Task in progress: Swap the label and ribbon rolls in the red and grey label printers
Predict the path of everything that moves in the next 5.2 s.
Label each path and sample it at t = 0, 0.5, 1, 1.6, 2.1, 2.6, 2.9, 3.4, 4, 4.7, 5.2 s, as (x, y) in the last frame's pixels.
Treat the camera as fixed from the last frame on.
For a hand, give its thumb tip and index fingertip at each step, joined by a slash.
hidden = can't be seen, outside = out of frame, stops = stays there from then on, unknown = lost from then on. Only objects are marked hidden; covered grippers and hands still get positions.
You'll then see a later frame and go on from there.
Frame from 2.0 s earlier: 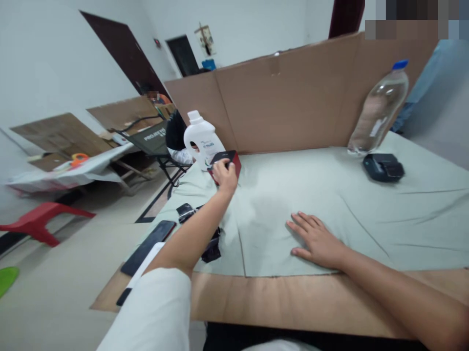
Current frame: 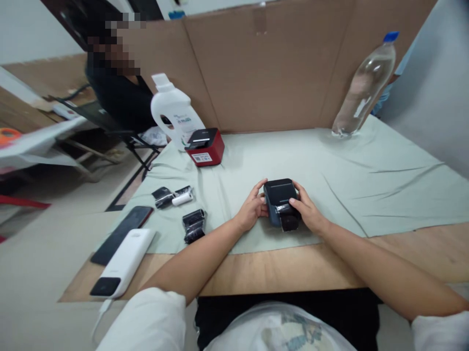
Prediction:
grey label printer: (281, 202) (280, 202) (286, 210) (277, 205) stops
black ribbon roll with white core: hidden hidden (285, 204) (285, 204) (275, 198) (276, 199) (275, 200) (262, 192) (178, 215) (172, 217) (172, 217)
black ribbon roll: (193, 217) (193, 217) (193, 217) (193, 217) (193, 217) (193, 217) (193, 217) (193, 217) (193, 217) (272, 204) (275, 197)
left hand: (268, 198)/(266, 179) (267, 198)/(265, 179) (271, 206)/(271, 187) (261, 197)/(267, 186) (264, 191)/(269, 188) (275, 199)/(276, 195) (274, 198)/(278, 194) (258, 198)/(266, 189) (176, 220)/(186, 208) (272, 209)/(272, 198) (276, 190)/(275, 190)
right hand: (289, 198)/(289, 181) (291, 203)/(288, 179) (301, 184)/(299, 193) (288, 199)/(285, 192) (287, 199)/(283, 192) (288, 199)/(284, 192) (287, 198)/(283, 193) (288, 198)/(284, 192) (287, 199)/(283, 192) (287, 200)/(283, 192) (286, 209)/(281, 193)

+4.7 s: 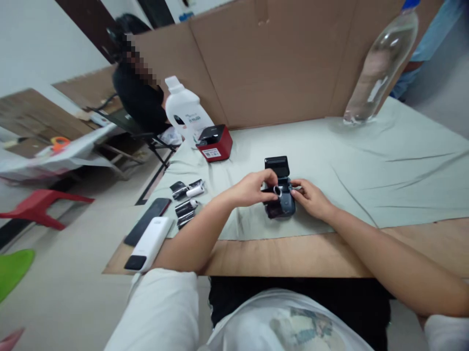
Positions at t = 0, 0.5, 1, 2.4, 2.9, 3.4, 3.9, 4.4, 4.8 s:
red label printer with black lid: (215, 143) (215, 143) (215, 143) (215, 143) (215, 143) (215, 143) (215, 143) (217, 143) (234, 144)
grey label printer: (282, 197) (279, 196) (278, 196) (284, 193) (288, 183) (372, 132) (374, 136) stops
left hand: (275, 199)/(276, 188) (280, 182)/(280, 182) (262, 164)/(265, 161) (286, 185)/(281, 176) (275, 170)/(274, 179) (277, 179)/(274, 181) (284, 195)/(279, 192) (229, 140)/(214, 135) (242, 137)/(230, 135)
right hand: (291, 191)/(289, 184) (290, 199)/(285, 184) (295, 196)/(284, 195) (289, 191)/(295, 173) (287, 198)/(295, 168) (360, 140)/(390, 125) (294, 176)/(300, 164) (291, 181)/(296, 168) (291, 181)/(296, 168)

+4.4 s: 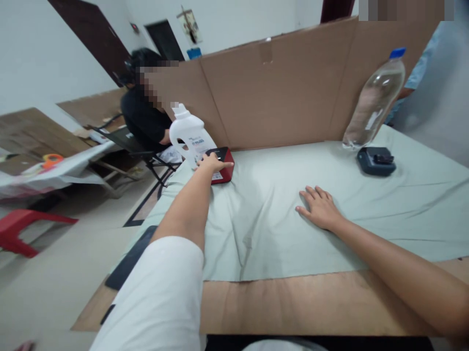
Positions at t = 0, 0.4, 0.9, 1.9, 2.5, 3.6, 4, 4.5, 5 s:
red label printer with black lid: (221, 166) (239, 168) (292, 205) (292, 209) (290, 210) (295, 219) stops
black ribbon roll with wide tail: hidden hidden hidden hidden hidden (292, 200) (290, 199) (200, 240) (199, 244)
left hand: (232, 163)/(217, 157) (247, 162)/(234, 158) (308, 213)/(284, 195) (270, 204)/(270, 187) (270, 212)/(265, 188) (289, 205)/(293, 200) (286, 203)/(291, 193) (200, 241)/(207, 232) (198, 222)/(199, 215)
right hand: (298, 207)/(301, 192) (297, 207)/(301, 192) (302, 207)/(303, 193) (294, 228)/(311, 192) (296, 232)/(290, 217) (310, 225)/(307, 205) (315, 221)/(311, 202) (310, 223)/(303, 206) (310, 223)/(303, 206)

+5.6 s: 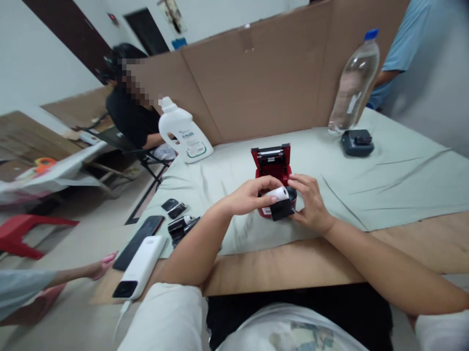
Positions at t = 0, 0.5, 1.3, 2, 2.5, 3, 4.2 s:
white label roll: (276, 196) (276, 183) (275, 184) (272, 186) hidden hidden hidden
left hand: (280, 200)/(283, 191) (270, 178)/(275, 177) (271, 180)/(279, 190) (251, 164)/(254, 153) (257, 171)/(264, 177) (264, 175)/(265, 184) (255, 168)/(257, 171)
right hand: (285, 207)/(286, 185) (282, 202)/(276, 200) (278, 204)/(275, 191) (277, 205)/(274, 192) (277, 205)/(277, 192) (273, 207)/(280, 183) (280, 210)/(289, 174)

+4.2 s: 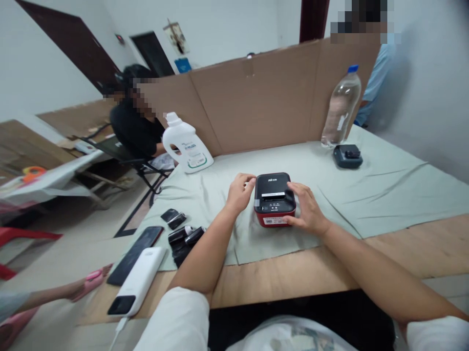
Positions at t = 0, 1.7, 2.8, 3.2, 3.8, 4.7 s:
red label printer with black lid: (275, 200) (210, 168) stops
grey label printer: (347, 156) (347, 156) (277, 207) (281, 213) (282, 219) (281, 222)
left hand: (256, 178)/(257, 181) (209, 158)/(205, 158) (265, 203)/(264, 191) (268, 210)/(269, 196) (269, 212)/(271, 200) (284, 226)/(282, 211)
right hand: (281, 218)/(288, 184) (309, 166)/(317, 155) (286, 197)/(282, 189) (283, 205)/(285, 190) (288, 200)/(287, 200) (288, 202)/(288, 206)

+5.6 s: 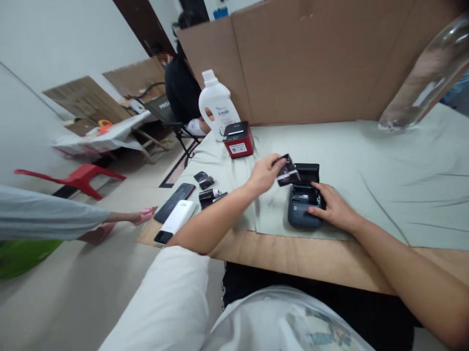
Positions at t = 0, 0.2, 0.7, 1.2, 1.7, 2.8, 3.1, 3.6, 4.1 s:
black ribbon roll: (287, 171) (237, 173) (225, 188) stops
black ribbon roll with wide tail: (220, 198) (220, 198) (220, 198) (242, 204) (311, 195) hidden hidden hidden hidden
left hand: (283, 159)/(283, 166) (240, 168)/(238, 173) (224, 197)/(219, 186) (242, 208)/(246, 198) (305, 197)/(313, 188) (298, 188)/(296, 176) (302, 198)/(301, 179) (305, 204)/(304, 179) (301, 195)/(296, 178)
right hand: (306, 208)/(309, 183) (305, 206)/(309, 183) (306, 206)/(309, 183) (305, 206)/(308, 184) (309, 210)/(315, 174) (318, 191)/(318, 178) (308, 201)/(310, 185) (310, 200)/(311, 187) (310, 194)/(311, 185)

